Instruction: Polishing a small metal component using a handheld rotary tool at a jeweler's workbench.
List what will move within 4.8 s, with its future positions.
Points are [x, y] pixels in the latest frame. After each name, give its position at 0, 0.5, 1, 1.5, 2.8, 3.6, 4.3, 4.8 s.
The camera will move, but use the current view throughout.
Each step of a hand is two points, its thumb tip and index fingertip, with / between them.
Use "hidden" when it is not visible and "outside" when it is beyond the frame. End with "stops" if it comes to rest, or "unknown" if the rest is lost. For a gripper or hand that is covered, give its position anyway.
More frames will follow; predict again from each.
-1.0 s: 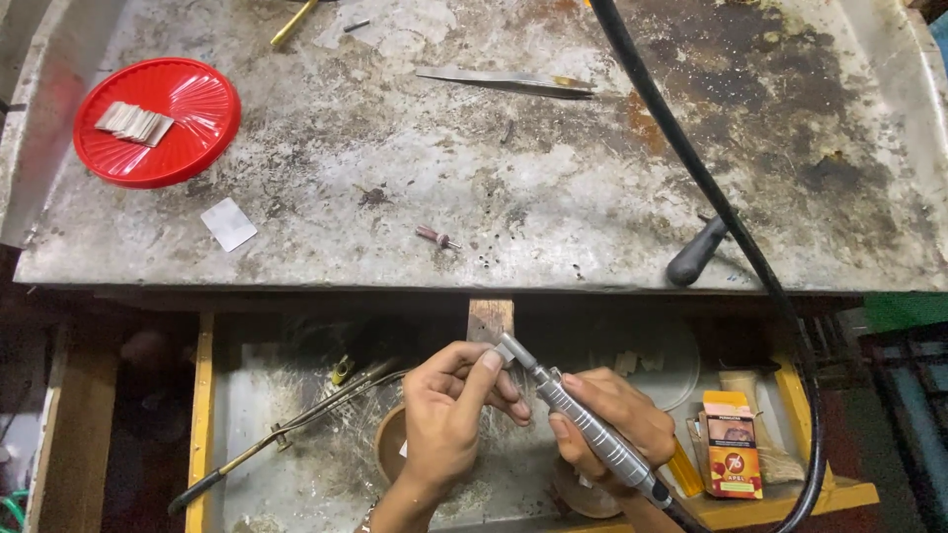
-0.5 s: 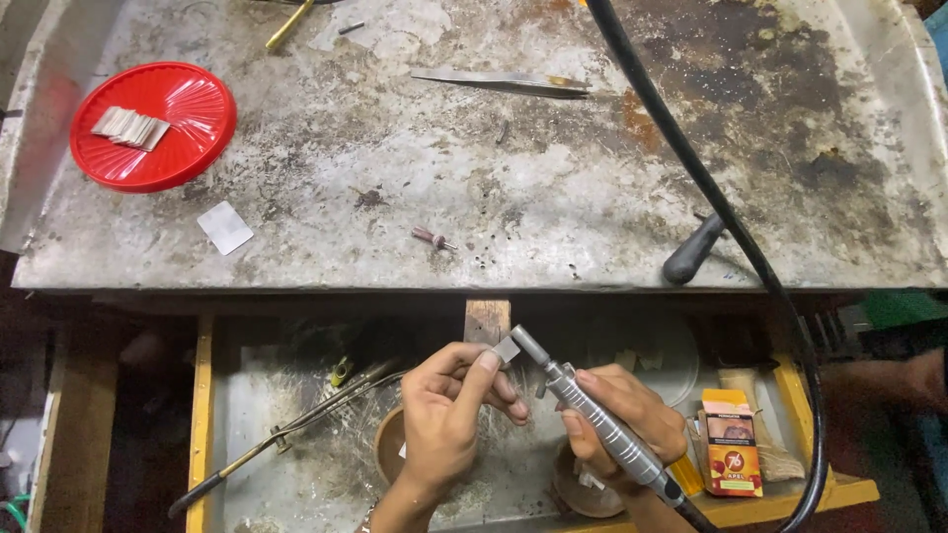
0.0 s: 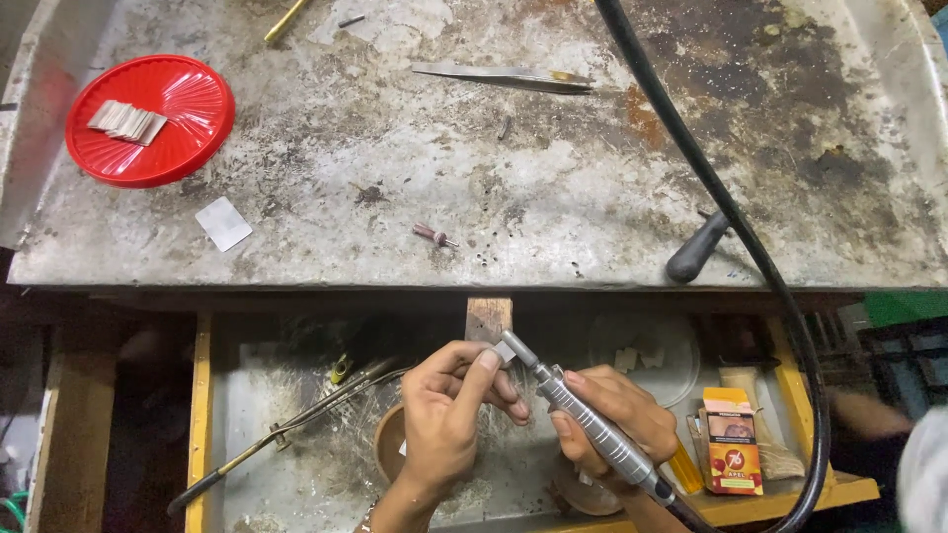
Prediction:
right hand: [558, 407]/[568, 378] [560, 439]/[575, 391] [559, 422]/[569, 394] [557, 422]/[569, 390] [562, 420]/[575, 384] [549, 423]/[562, 388] [559, 413]/[571, 382] [538, 421]/[552, 392]

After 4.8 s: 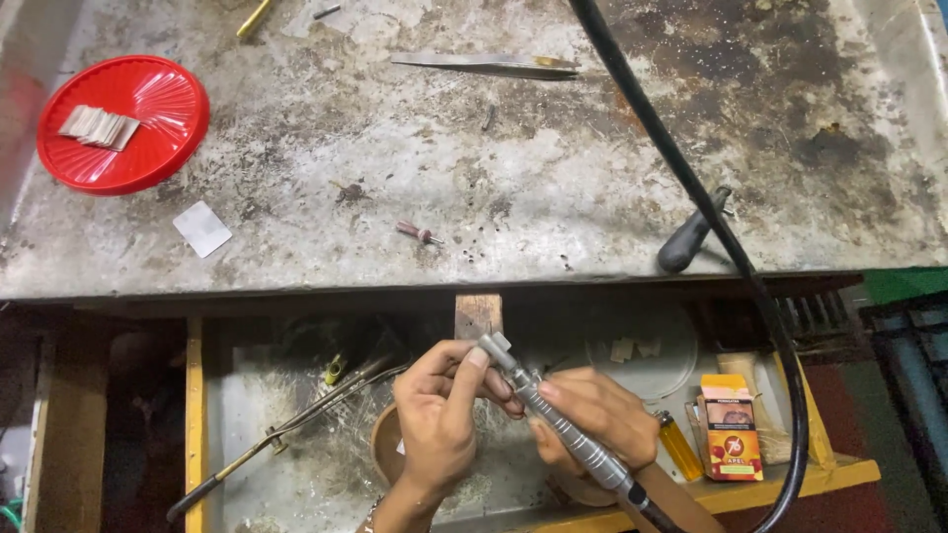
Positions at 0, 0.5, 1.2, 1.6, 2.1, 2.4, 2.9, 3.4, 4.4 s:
silver rotary tool handpiece with black cable: [569, 428] [572, 424] [576, 425] [594, 428] [568, 426] [572, 426] [570, 427] [583, 423] [562, 429]
right hand: [530, 418]/[543, 389] [536, 420]/[550, 387] [536, 428]/[550, 390] [561, 432]/[581, 392] [533, 417]/[546, 387] [533, 418]/[547, 386] [534, 435]/[548, 393] [548, 435]/[564, 389] [526, 417]/[539, 393]

